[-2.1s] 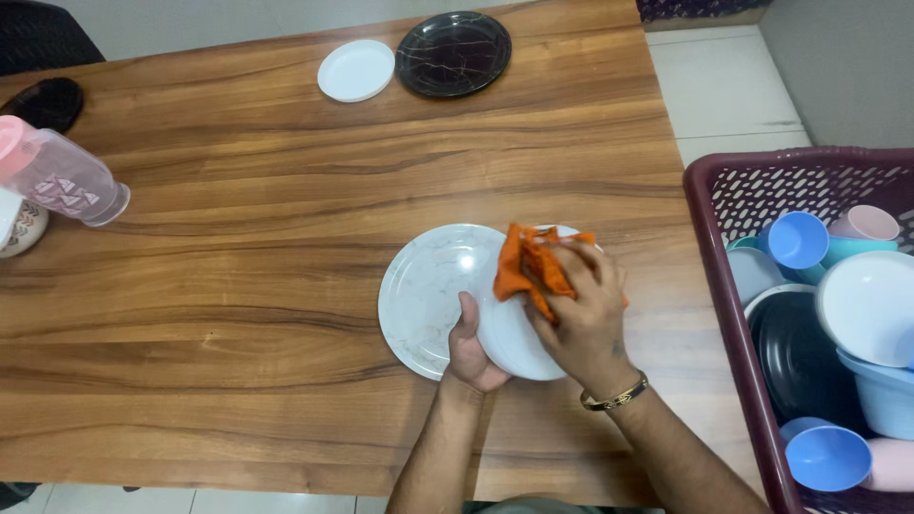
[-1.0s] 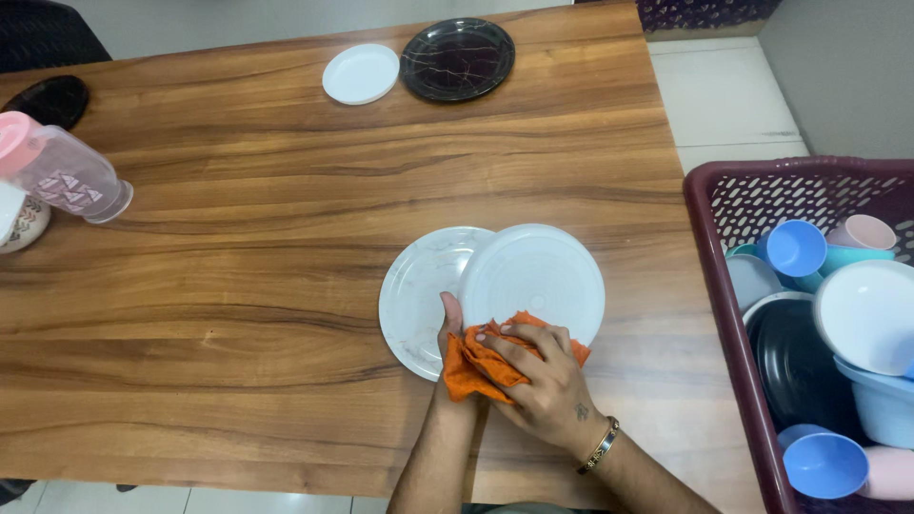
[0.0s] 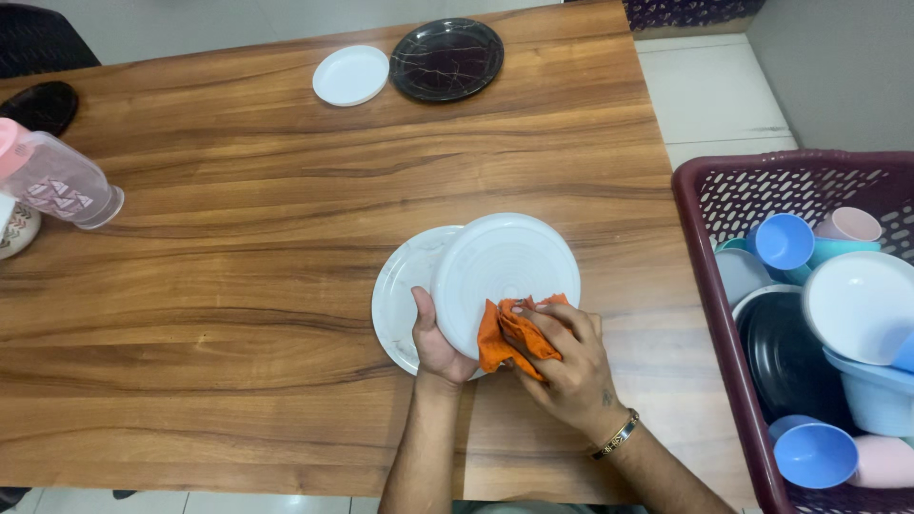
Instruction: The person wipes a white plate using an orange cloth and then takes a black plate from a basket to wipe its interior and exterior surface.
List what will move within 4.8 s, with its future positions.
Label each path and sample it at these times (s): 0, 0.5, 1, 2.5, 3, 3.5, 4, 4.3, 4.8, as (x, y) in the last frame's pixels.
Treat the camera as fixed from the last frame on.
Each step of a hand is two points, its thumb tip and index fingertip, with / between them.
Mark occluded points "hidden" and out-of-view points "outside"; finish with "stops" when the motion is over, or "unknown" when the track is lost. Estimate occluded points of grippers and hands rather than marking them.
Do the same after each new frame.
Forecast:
plain white plate: (507, 287) (517, 293) (516, 292) (525, 309) (536, 296) (520, 294) (549, 322) (540, 318) (526, 295)
orange cloth: (517, 334) (527, 319) (500, 363) (563, 267) (494, 330) (558, 297) (520, 286) (570, 264) (589, 270)
left hand: (409, 291)/(479, 262) (423, 295)/(503, 267) (421, 294)/(494, 270) (440, 289)/(510, 272) (443, 293)/(510, 284) (431, 301)/(505, 270) (489, 320)/(528, 301) (476, 338)/(509, 326) (460, 332)/(494, 302)
right hand: (517, 368)/(521, 349) (516, 349)/(524, 326) (491, 397)/(487, 363) (553, 291)/(559, 269) (501, 359)/(495, 334) (553, 311)/(559, 293) (512, 309)/(516, 275) (549, 264)/(559, 246) (582, 256)/(577, 265)

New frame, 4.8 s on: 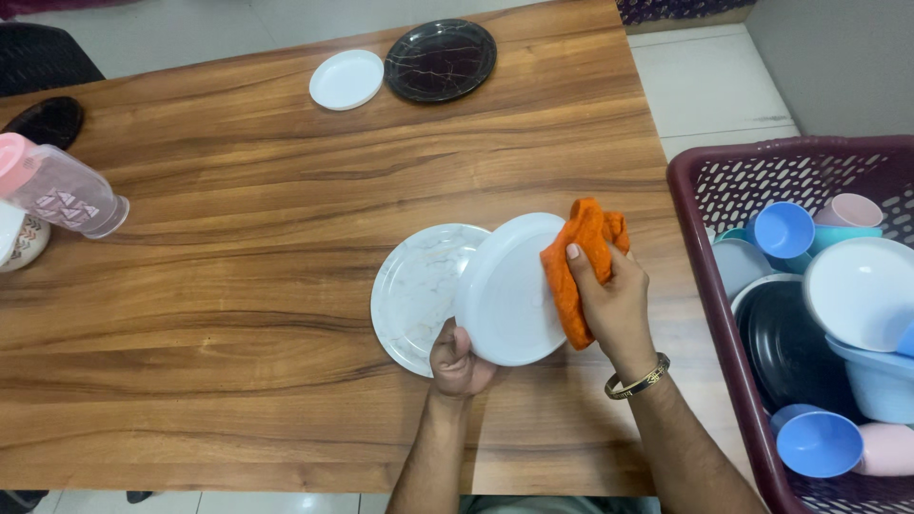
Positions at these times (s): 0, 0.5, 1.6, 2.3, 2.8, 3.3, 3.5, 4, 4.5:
plain white plate: (520, 290) (520, 353) (521, 380) (535, 311) (521, 367) (539, 320) (528, 348) (541, 309) (528, 347)
orange cloth: (581, 263) (501, 305) (535, 313) (600, 278) (541, 307) (594, 285) (560, 305) (612, 280) (571, 300)
left hand: (455, 329)/(489, 298) (472, 308)/(499, 291) (485, 313)/(518, 331) (474, 321)/(501, 268) (471, 294)/(519, 275) (485, 306)/(491, 275) (516, 311)/(523, 285) (482, 329)/(493, 261) (502, 303)/(532, 278)
right hand: (574, 249)/(570, 257) (499, 330)/(498, 289) (518, 327)/(518, 291) (588, 269)/(589, 263) (520, 331)/(523, 298) (572, 280)/(584, 268) (542, 316)/(547, 282) (604, 263)/(593, 270) (554, 303)/(560, 277)

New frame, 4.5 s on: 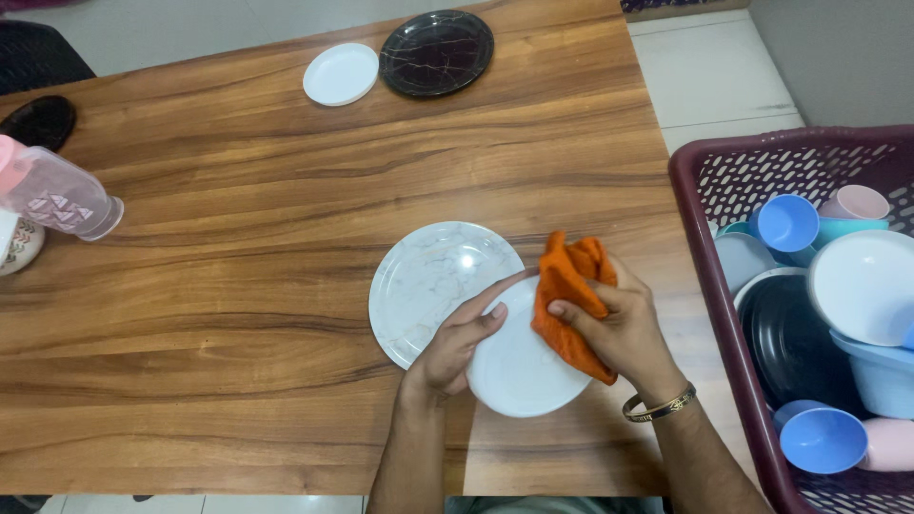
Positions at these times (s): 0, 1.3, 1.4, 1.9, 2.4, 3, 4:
plain white plate: (530, 346) (541, 290) (540, 292) (532, 361) (542, 307) (537, 326) (519, 298)
orange cloth: (573, 298) (612, 272) (608, 271) (556, 309) (600, 276) (588, 290) (520, 368)
left hand: (503, 301)/(533, 276) (466, 305)/(502, 264) (470, 297)/(503, 264) (525, 303)/(544, 296) (491, 299)/(513, 267) (483, 317)/(502, 285) (431, 297)/(437, 270)
right hand: (556, 301)/(561, 275) (605, 255)/(597, 256) (604, 258)/(598, 259) (541, 326)/(538, 291) (589, 270)/(593, 268) (562, 295)/(571, 272) (507, 361)/(535, 350)

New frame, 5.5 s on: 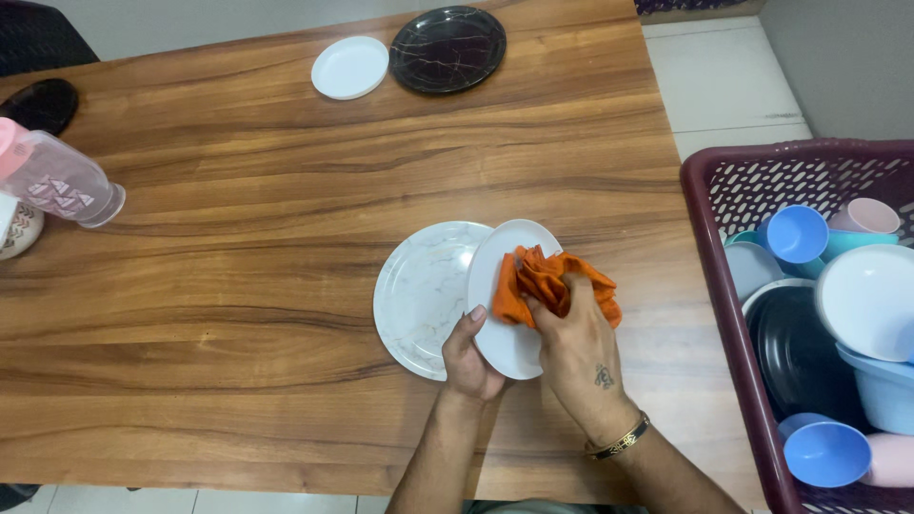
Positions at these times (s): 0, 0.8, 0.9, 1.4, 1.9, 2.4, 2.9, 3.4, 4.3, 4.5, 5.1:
orange cloth: (547, 284) (517, 296) (520, 295) (507, 289) (504, 290) (532, 345) (520, 317) (543, 269) (538, 304) (675, 248) (510, 319)
left hand: (476, 309)/(510, 279) (462, 317)/(495, 278) (465, 317)/(494, 276) (447, 310)/(488, 267) (449, 309)/(492, 268) (433, 305)/(477, 275) (456, 295)/(503, 278) (472, 316)/(507, 274) (475, 310)/(512, 269) (464, 307)/(489, 260) (469, 315)/(486, 256)
right hand: (553, 324)/(533, 297) (532, 296)/(534, 277) (540, 303)/(548, 280) (507, 337)/(522, 279) (486, 334)/(476, 274) (543, 369)/(521, 337) (528, 350)/(491, 309) (521, 294)/(528, 249) (570, 271)/(549, 258) (672, 266)/(708, 247) (533, 315)/(515, 290)

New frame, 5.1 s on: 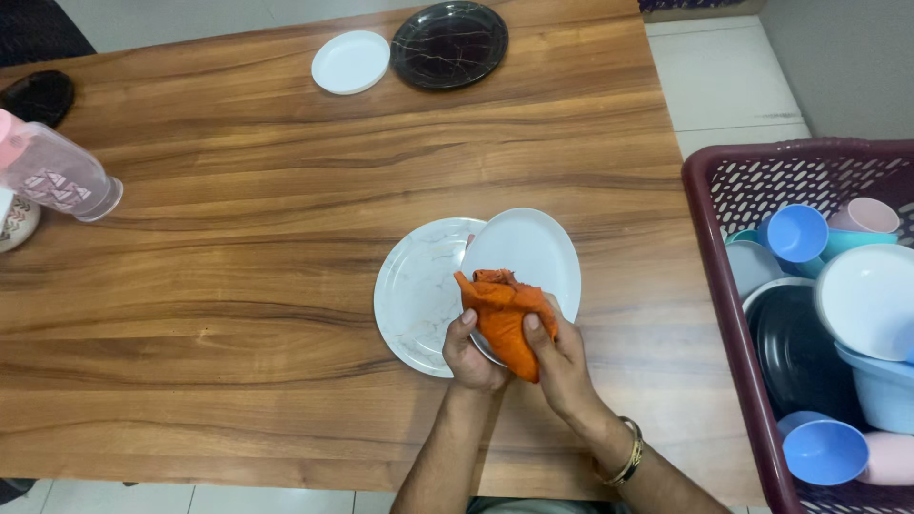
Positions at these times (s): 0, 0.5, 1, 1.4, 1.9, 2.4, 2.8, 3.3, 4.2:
plain white plate: (521, 286) (517, 289) (528, 291) (526, 297) (505, 293) (537, 303) (507, 297) (535, 308) (538, 306)
orange cloth: (508, 317) (502, 310) (496, 297) (493, 299) (539, 274) (518, 276) (492, 339) (514, 279) (493, 290)
left hand: (467, 313)/(484, 254) (468, 310)/(490, 256) (472, 308)/(507, 267) (459, 303)/(499, 275) (455, 325)/(470, 252) (493, 326)/(510, 254) (436, 303)/(488, 279) (466, 312)/(504, 265) (456, 308)/(506, 272)
right hand: (531, 313)/(513, 288) (522, 309)/(535, 295) (487, 334)/(490, 285) (491, 337)/(468, 309) (530, 303)/(535, 261) (515, 305)/(511, 267) (504, 373)/(480, 348) (512, 296)/(514, 257) (486, 322)/(485, 286)

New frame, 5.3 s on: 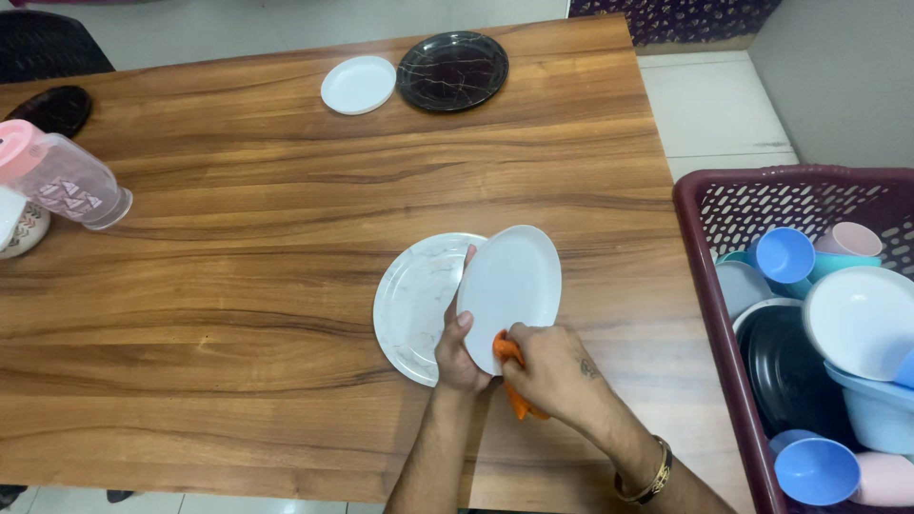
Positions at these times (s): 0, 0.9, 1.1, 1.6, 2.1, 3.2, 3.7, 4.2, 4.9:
plain white plate: (508, 300) (547, 313) (515, 296) (529, 303) (517, 330) (451, 276) (327, 225) (209, 242) (150, 307)
orange cloth: (514, 371) (512, 303) (488, 360) (594, 309) (558, 305) (507, 319) (385, 248) (278, 242) (187, 303)
left hand: (461, 314)/(474, 250) (493, 315)/(512, 258) (451, 301)/(470, 249) (483, 317)/(512, 292) (480, 332)/(506, 313) (426, 333)/(430, 305) (312, 278)/(343, 262) (156, 282)/(155, 272) (143, 345)/(114, 343)
right hand: (514, 355)/(517, 339) (520, 311)/(509, 279) (501, 364)/(480, 341) (608, 317)/(599, 286) (549, 333)/(542, 299) (510, 282)/(503, 294) (377, 213)/(377, 226) (260, 221)/(274, 219) (179, 300)/(181, 267)

